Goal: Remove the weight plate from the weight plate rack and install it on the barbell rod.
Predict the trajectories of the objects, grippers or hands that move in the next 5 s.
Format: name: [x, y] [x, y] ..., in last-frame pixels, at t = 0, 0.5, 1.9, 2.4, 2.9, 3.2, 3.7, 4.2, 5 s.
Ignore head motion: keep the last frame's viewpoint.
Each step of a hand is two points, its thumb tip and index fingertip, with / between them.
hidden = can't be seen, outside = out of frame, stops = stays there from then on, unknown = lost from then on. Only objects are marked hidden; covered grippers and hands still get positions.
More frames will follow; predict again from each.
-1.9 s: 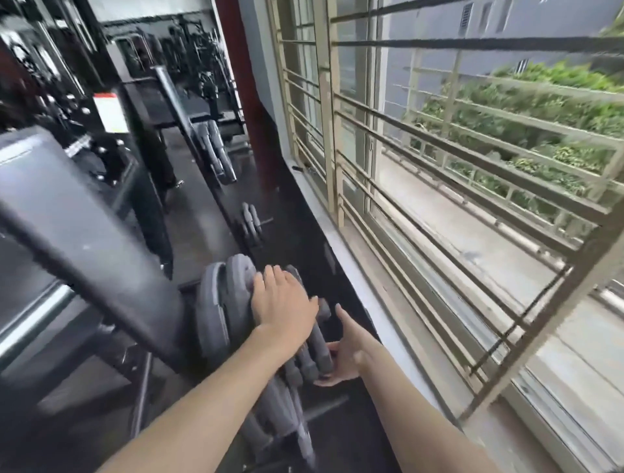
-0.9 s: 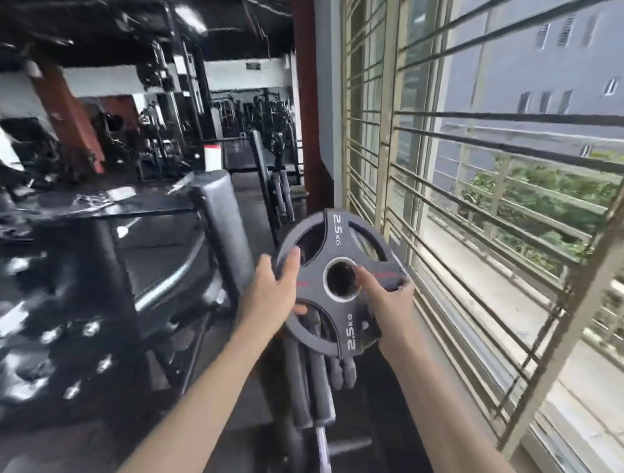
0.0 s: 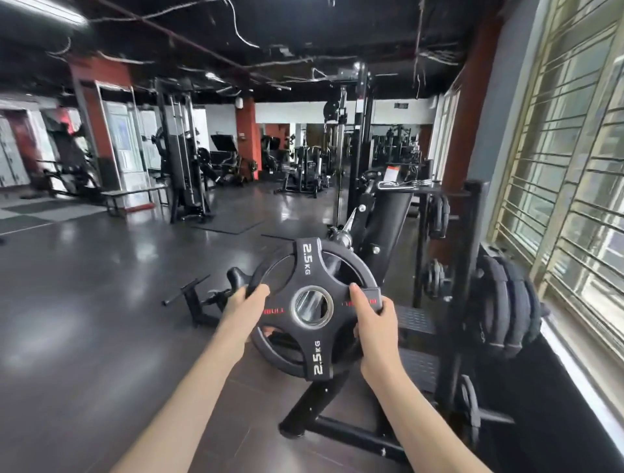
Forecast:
black 2.5 kg weight plate: [312, 307] [293, 325] [338, 239] stops
black 2.5 kg weight plate: [532, 310] [532, 310] [532, 310] [532, 310] [532, 310] [535, 309] [541, 316] [573, 273] [369, 263]
left hand: [269, 289]/[274, 294] [255, 301]/[258, 308] [326, 211]/[318, 227] [417, 214]/[417, 212] [541, 270]/[523, 266] [545, 281]/[516, 282] [532, 286]/[524, 280] [567, 250]/[541, 247] [318, 226]/[315, 245]
right hand: [351, 286]/[358, 296] [327, 310]/[340, 311] [360, 239]/[365, 245] [486, 268]/[478, 265] [568, 309]/[553, 329] [550, 299]/[535, 328] [541, 308]/[535, 334] [583, 270]/[575, 291] [399, 244]/[402, 260]

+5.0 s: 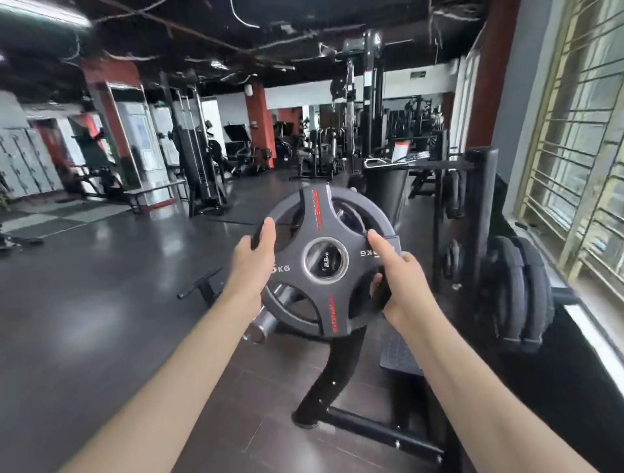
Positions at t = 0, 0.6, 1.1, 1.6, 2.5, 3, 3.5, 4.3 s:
black 2.5 kg weight plate: [327, 260] [259, 332] [278, 306] [312, 259] [327, 239] [327, 233] stops
black 2.5 kg weight plate: [541, 298] [541, 298] [541, 298] [541, 298] [541, 298] [541, 298] [538, 290] [588, 295]
left hand: [266, 218]/[272, 240] [191, 274]/[217, 311] [228, 244]/[250, 279] [282, 199]/[271, 231] [310, 197]/[295, 192] [538, 227]/[532, 220] [540, 265]/[524, 265] [587, 266]/[585, 264]
right hand: [366, 234]/[375, 252] [287, 300]/[306, 320] [304, 287]/[315, 291] [341, 245]/[364, 232] [354, 226]/[377, 219] [611, 288]/[599, 315] [572, 287]/[540, 322] [583, 291]/[570, 318]

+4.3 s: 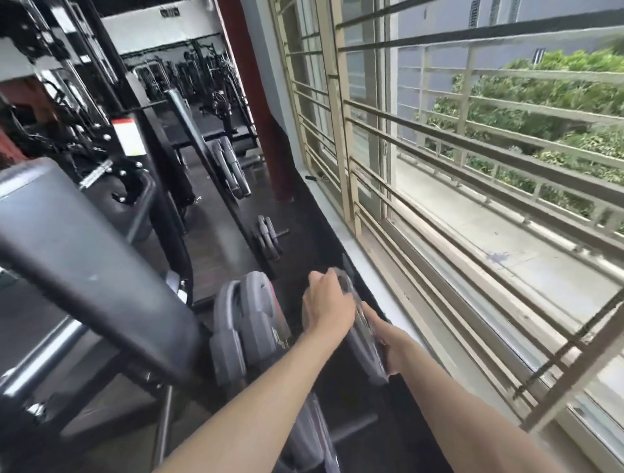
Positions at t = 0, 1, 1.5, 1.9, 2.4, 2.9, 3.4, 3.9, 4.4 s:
black 2.5 kg weight plate: [359, 327] hidden hidden hidden hidden hidden outside outside outside

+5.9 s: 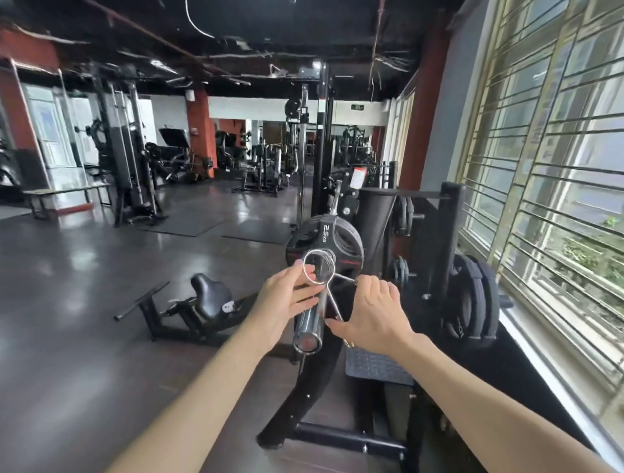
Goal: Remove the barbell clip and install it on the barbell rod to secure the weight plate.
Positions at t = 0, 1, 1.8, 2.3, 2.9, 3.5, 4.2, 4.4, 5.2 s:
metal spring barbell clip: [331, 285] [328, 350] [341, 340] [340, 340] [342, 319] [345, 261] stops
left hand: [302, 264]/[319, 271] [300, 317]/[317, 347] [319, 299]/[314, 329] [319, 301]/[316, 338] [323, 298]/[325, 322] [333, 248]/[330, 263] [303, 213]/[296, 226] [319, 215]/[306, 221] [316, 221]/[303, 221]
right hand: [325, 316]/[357, 290] [370, 374]/[365, 347] [383, 304]/[381, 334] [373, 311]/[381, 359] [381, 312]/[371, 340] [370, 261]/[365, 280] [351, 232]/[362, 226] [343, 235]/[352, 224] [346, 232]/[358, 229]

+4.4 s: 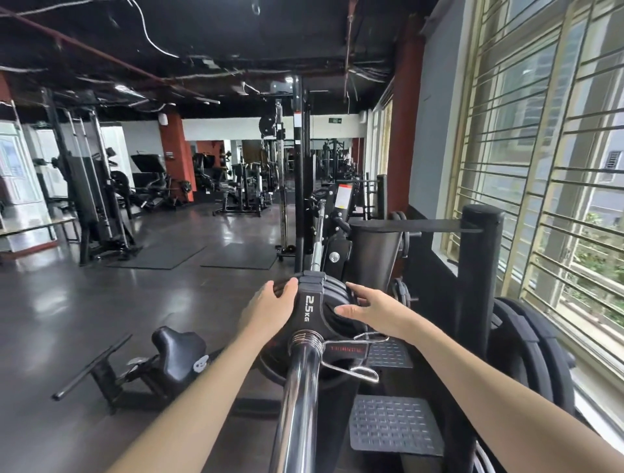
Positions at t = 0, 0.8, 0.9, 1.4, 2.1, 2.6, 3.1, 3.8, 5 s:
left hand: [292, 278]/[276, 282] [289, 288]/[270, 283] [273, 315]/[253, 308] [314, 328]/[306, 369] [313, 325]/[308, 357] [302, 272]/[274, 290] [297, 277]/[276, 292] [296, 276]/[278, 291] [300, 331]/[300, 362]
right hand: [333, 307]/[345, 280] [338, 303]/[355, 286] [353, 300]/[365, 308] [367, 335]/[365, 372] [373, 341]/[363, 371] [347, 285]/[351, 294] [346, 297]/[342, 301] [351, 297]/[345, 297] [362, 323]/[361, 363]

